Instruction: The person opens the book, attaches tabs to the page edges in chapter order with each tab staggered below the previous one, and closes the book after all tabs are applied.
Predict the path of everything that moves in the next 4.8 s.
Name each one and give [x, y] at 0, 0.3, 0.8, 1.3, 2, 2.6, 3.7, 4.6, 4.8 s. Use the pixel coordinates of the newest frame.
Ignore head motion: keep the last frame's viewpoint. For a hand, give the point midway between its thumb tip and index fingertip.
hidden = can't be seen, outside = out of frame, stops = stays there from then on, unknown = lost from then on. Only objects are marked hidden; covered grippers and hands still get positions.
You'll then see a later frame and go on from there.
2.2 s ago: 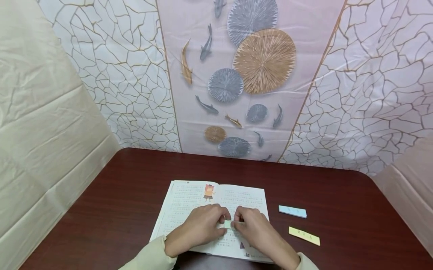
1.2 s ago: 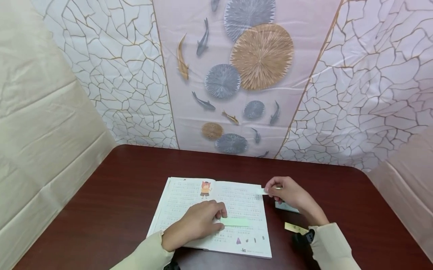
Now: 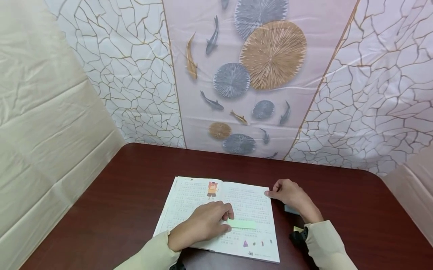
pad of green sticky tabs: [241, 224] [241, 224] [241, 225] [240, 224] [242, 223] [288, 189] [303, 197] stops
left hand: [235, 223] [235, 224] [236, 224] [236, 225] [237, 227] [237, 227] [220, 209] stops
right hand: [273, 193] [274, 191] [280, 188] [245, 220] [249, 223] [290, 189] [269, 191] [264, 198] [262, 199]

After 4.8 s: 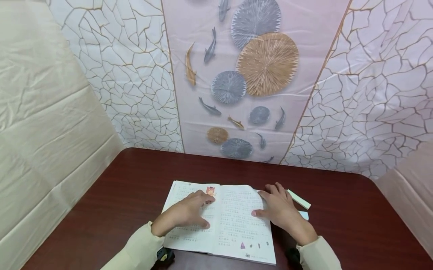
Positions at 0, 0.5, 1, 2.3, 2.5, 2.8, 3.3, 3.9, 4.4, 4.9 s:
single green sticky tab: hidden hidden [254, 162] [169, 175] [171, 181] [170, 187] [169, 187] stops
left hand: [217, 213] [216, 212] [216, 198] [176, 196] [175, 201] [176, 205] [195, 199] [214, 211] stops
right hand: [259, 201] [266, 175] [243, 190] [216, 225] [217, 225] [217, 227] [216, 229] [216, 230] [230, 214] [259, 199]

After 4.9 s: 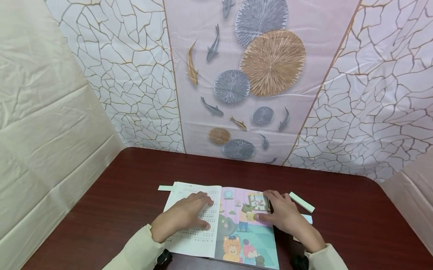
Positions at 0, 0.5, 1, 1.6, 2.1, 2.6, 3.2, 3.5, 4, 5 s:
left hand: [215, 215] [215, 215] [215, 215] [215, 215] [214, 202] [198, 184] [179, 199] [183, 192] [210, 212] [217, 217]
right hand: [261, 202] [261, 204] [263, 203] [262, 183] [231, 206] [219, 222] [218, 229] [217, 234] [216, 237] [220, 227]

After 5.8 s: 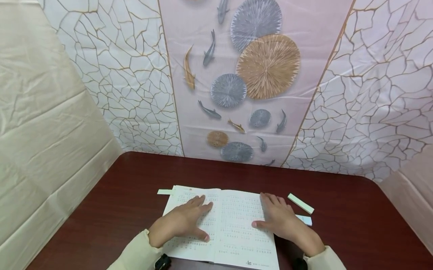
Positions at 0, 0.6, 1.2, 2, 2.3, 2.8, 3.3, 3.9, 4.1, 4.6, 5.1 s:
left hand: [216, 220] [216, 220] [216, 220] [216, 220] [218, 226] [216, 192] [197, 187] [179, 201] [178, 205] [179, 203] [208, 209]
right hand: [259, 206] [259, 207] [258, 207] [250, 192] unknown

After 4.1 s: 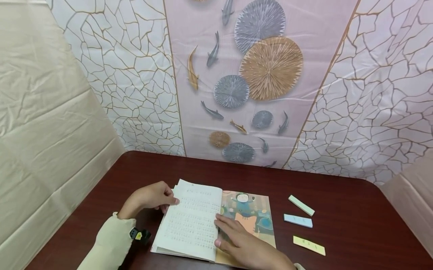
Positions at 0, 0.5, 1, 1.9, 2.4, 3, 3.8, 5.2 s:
left hand: [180, 204] [181, 202] [209, 209] [217, 218] stops
right hand: [218, 228] [215, 234] [214, 236] [219, 234] [252, 203] [262, 208] [261, 209] [256, 194]

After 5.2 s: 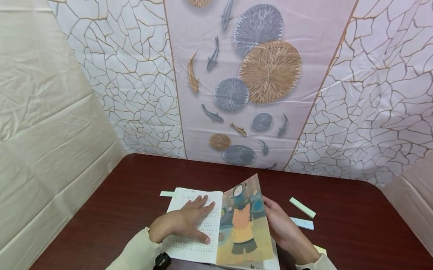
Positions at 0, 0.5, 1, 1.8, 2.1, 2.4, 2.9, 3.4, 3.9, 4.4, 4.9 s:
left hand: [218, 219] [215, 222] [218, 215] [198, 190] [184, 196] [178, 202] [178, 208] [196, 203] [216, 216] [217, 220] [217, 221]

